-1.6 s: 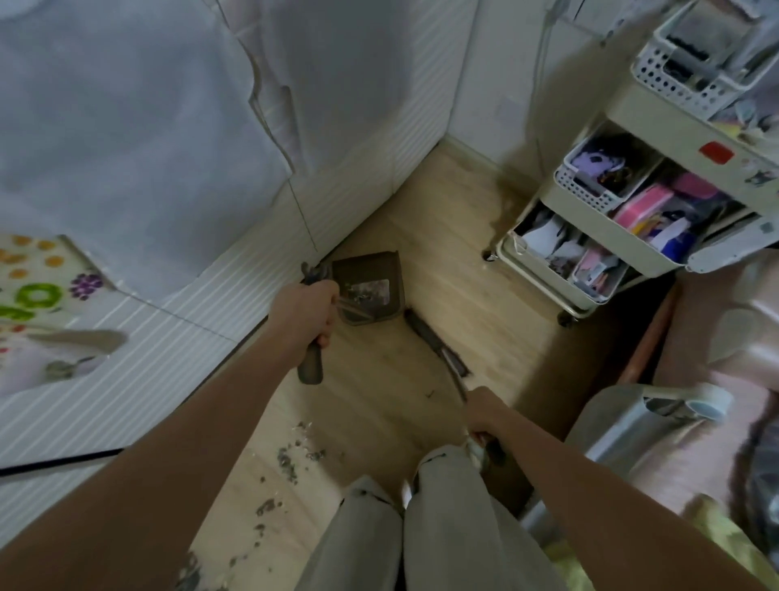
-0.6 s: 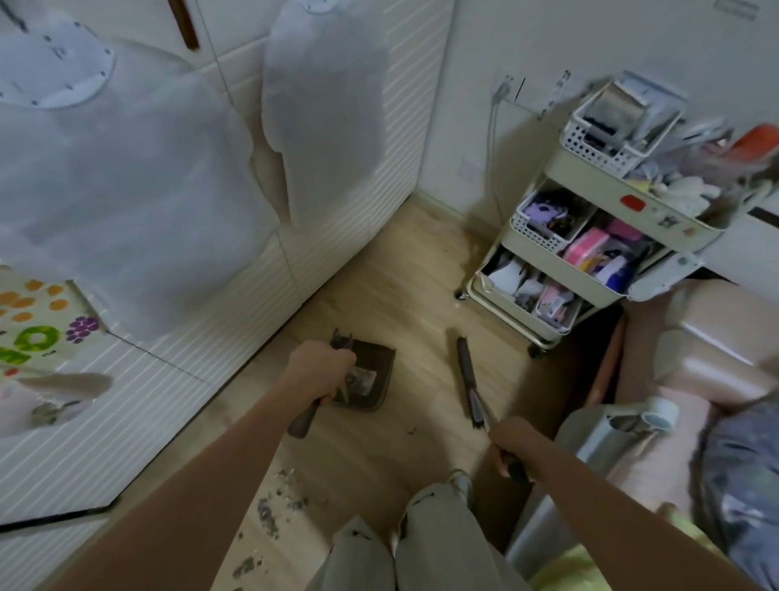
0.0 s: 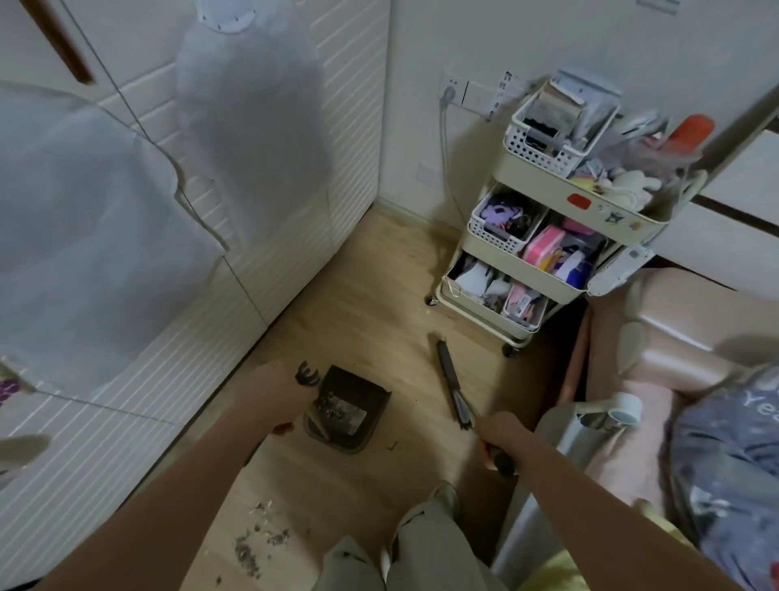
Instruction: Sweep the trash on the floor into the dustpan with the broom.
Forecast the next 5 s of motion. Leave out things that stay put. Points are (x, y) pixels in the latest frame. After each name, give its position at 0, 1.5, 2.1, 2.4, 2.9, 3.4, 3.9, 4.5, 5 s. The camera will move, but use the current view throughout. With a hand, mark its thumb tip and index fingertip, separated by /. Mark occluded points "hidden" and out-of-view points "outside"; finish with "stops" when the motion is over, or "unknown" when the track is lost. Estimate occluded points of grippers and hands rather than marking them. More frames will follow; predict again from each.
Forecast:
gray long-handled dustpan: (344, 409) (364, 384) stops
broom with black bristles: (455, 390) (508, 268) (527, 258) (497, 243) (469, 239) (420, 176) (388, 195) (417, 190) (420, 258)
cream three-tier rolling cart: (554, 225) (554, 225) (556, 221) (558, 222) (546, 217) (534, 203) stops
left hand: (311, 388)/(300, 404) (528, 195)/(525, 178) (566, 181)/(568, 176) (539, 172)/(534, 173) (522, 169)/(516, 168) (384, 174)/(382, 184) (355, 206)/(351, 212) (386, 191)/(382, 194) (456, 162)/(455, 158)
right hand: (486, 434)/(479, 442) (554, 287)/(560, 286) (569, 291)/(572, 294) (535, 265)/(529, 275) (503, 256)/(493, 261) (435, 216)/(439, 207) (418, 232)/(417, 238) (435, 229)/(431, 232) (470, 282)/(465, 290)

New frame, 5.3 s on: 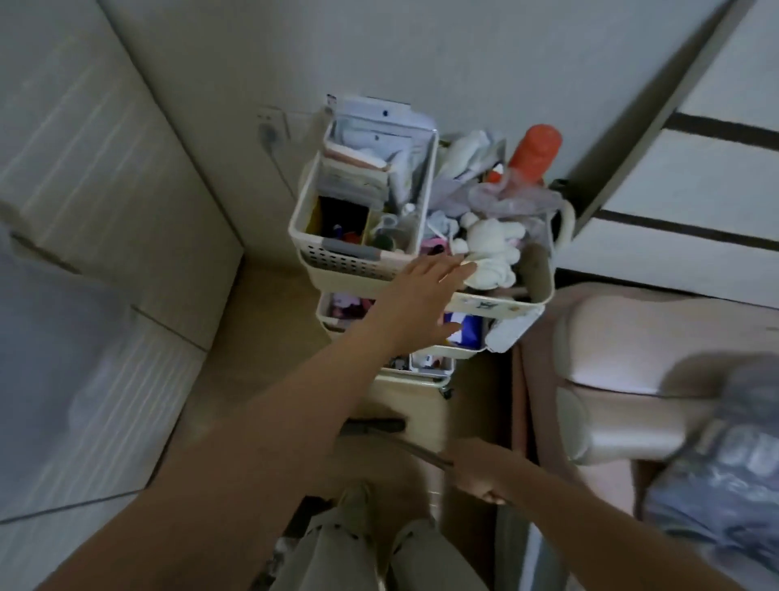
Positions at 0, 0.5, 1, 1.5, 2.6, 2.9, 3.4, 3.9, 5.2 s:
gray long-handled dustpan: (299, 522) (299, 522) (299, 522) (299, 522) (299, 522) (299, 522) (299, 522) (299, 522) (271, 569)
broom with black bristles: (371, 429) (467, 407) (439, 421) (386, 396) (358, 369) (423, 327) (424, 326) (450, 391) outside
cream three-tier rolling cart: (408, 262) (404, 272) (368, 280) (301, 265) (237, 222) (261, 229) stops
left hand: (460, 320)/(470, 262) (489, 303)/(488, 302) (467, 298)/(465, 303) (379, 277)/(389, 271) (289, 237)/(291, 234) (372, 276)/(372, 281) (366, 341)/(368, 348) (379, 368)/(376, 388) outside
right hand: (459, 483)/(454, 477) (522, 480)/(521, 483) (508, 480)/(505, 487) (456, 457)/(447, 451) (423, 439)/(421, 438) (478, 399)/(477, 397) (469, 394)/(462, 392) (535, 453)/(530, 450) outside

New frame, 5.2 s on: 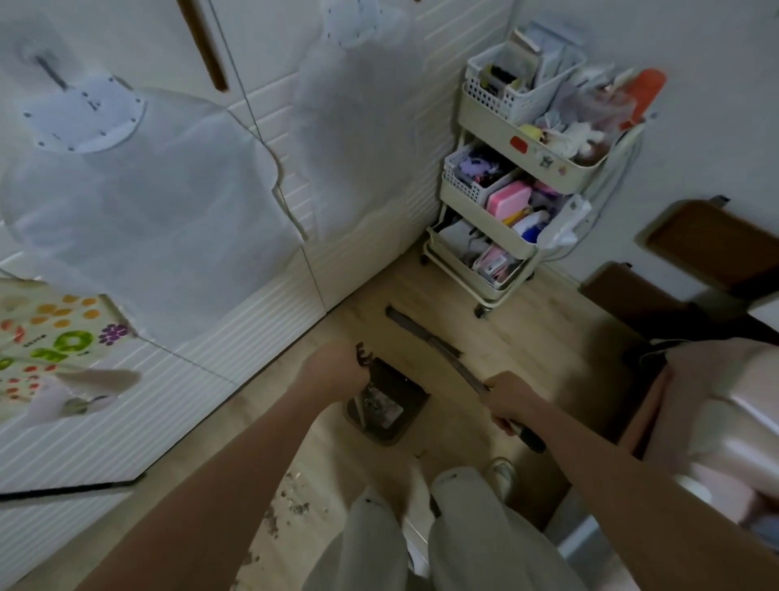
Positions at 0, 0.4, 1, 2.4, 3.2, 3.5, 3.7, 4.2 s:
gray long-handled dustpan: (385, 402) (447, 352) (464, 334) (450, 320) (442, 350) (430, 390) stops
broom with black bristles: (435, 342) (595, 337) (636, 283) (680, 325) (583, 358) (573, 364) (543, 357) (507, 333)
left hand: (360, 364)/(352, 375) (505, 305)/(512, 305) (584, 273)/(589, 277) (654, 299)/(637, 291) (527, 297)/(530, 301) (500, 325)/(507, 332) (497, 323)/(506, 331) (481, 323)/(491, 330)
right hand: (493, 417)/(488, 416) (619, 395)/(619, 401) (644, 331)/(638, 331) (699, 378)/(686, 377) (618, 436)/(611, 436) (599, 431)/(593, 438) (562, 432)/(557, 439) (567, 406)/(555, 401)

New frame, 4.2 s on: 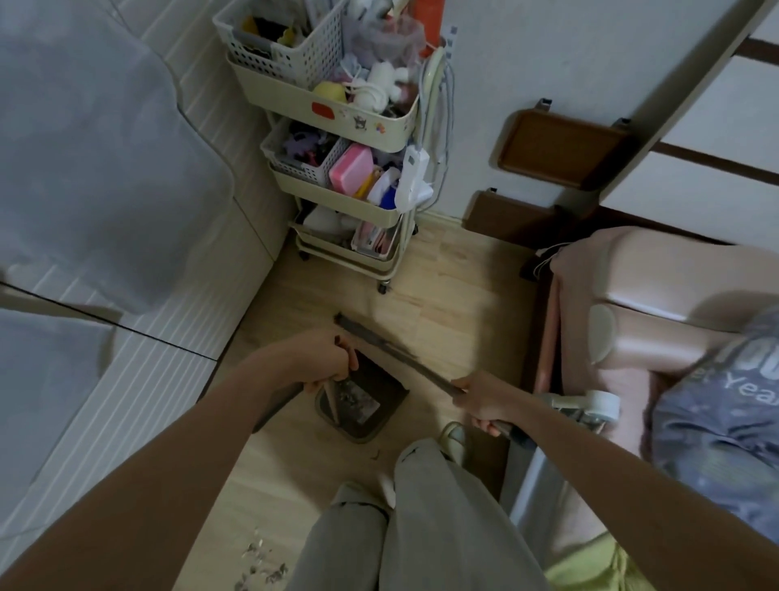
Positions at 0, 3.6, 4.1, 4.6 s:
gray long-handled dustpan: (360, 398) (164, 514) (178, 584) outside
broom with black bristles: (383, 346) (250, 421) (249, 502) outside
left hand: (336, 370)/(351, 372) (103, 518)/(115, 504) outside/(132, 583) outside
right hand: (466, 405)/(457, 397) (333, 424)/(334, 429) unknown

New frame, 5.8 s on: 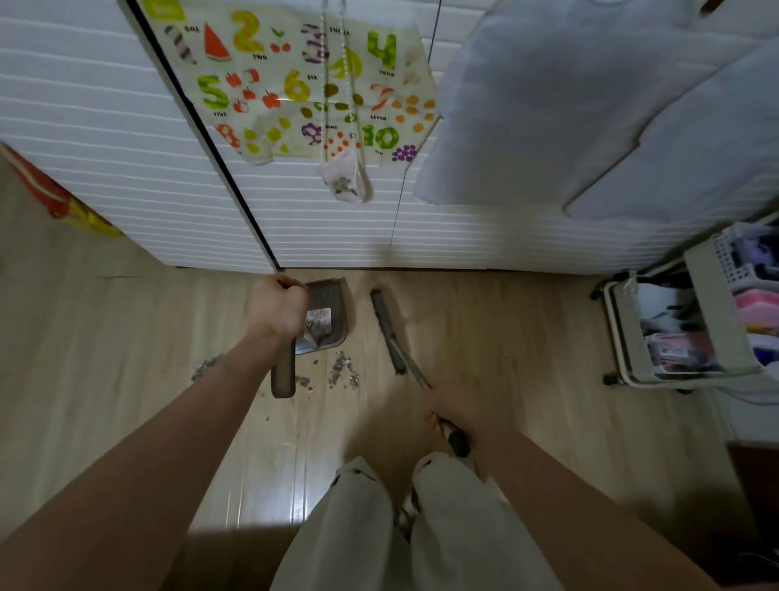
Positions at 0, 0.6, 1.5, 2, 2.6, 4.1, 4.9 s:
gray long-handled dustpan: (320, 318) (273, 273) (179, 314) (76, 378) outside (107, 420) (317, 498)
broom with black bristles: (392, 339) (376, 262) (256, 266) (206, 304) (81, 292) (246, 362) (353, 420)
left hand: (295, 302)/(311, 296) (243, 276)/(253, 264) (142, 355)/(141, 336) (42, 424)/(35, 401) outside (112, 441)/(93, 437) (345, 527)/(322, 524)
right hand: (427, 403)/(422, 408) (377, 291)/(376, 292) (313, 293)/(311, 296) (290, 310)/(288, 320) (172, 297)/(170, 305) (269, 262)/(271, 275) (351, 307)/(352, 317)

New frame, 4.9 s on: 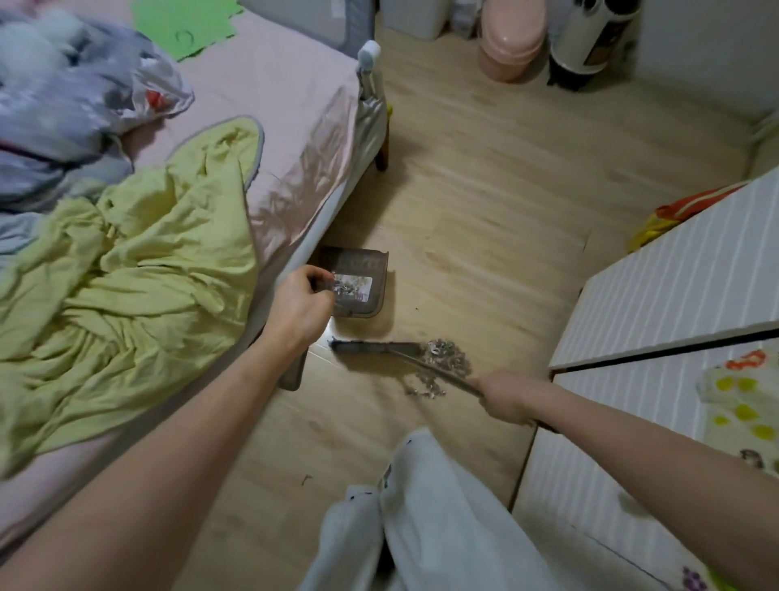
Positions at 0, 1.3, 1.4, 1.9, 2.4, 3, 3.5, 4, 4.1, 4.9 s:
gray long-handled dustpan: (353, 284) (330, 379) (348, 369) (395, 333) (412, 353) (453, 414) (448, 410) (408, 406) (391, 410) (339, 446)
broom with black bristles: (387, 350) (352, 465) (383, 441) (438, 367) (474, 360) (502, 307) (501, 365) (498, 374) (489, 377) (387, 409)
left hand: (323, 293)/(335, 280) (307, 380)/(315, 364) (324, 365)/(331, 349) (364, 324)/(369, 313) (385, 339)/(392, 331) (421, 385)/(426, 384) (420, 362)/(429, 363) (390, 356)/(392, 357) (380, 363)/(384, 364) (335, 392)/(340, 389)
right hand: (492, 396)/(481, 396) (471, 467)/(448, 461) (504, 451)/(477, 444) (548, 415)/(526, 413) (554, 427)/(547, 436) (565, 382)/(562, 378) (605, 425)/(586, 433) (531, 470)/(521, 471) (519, 471)/(505, 474) (454, 514)/(450, 493)

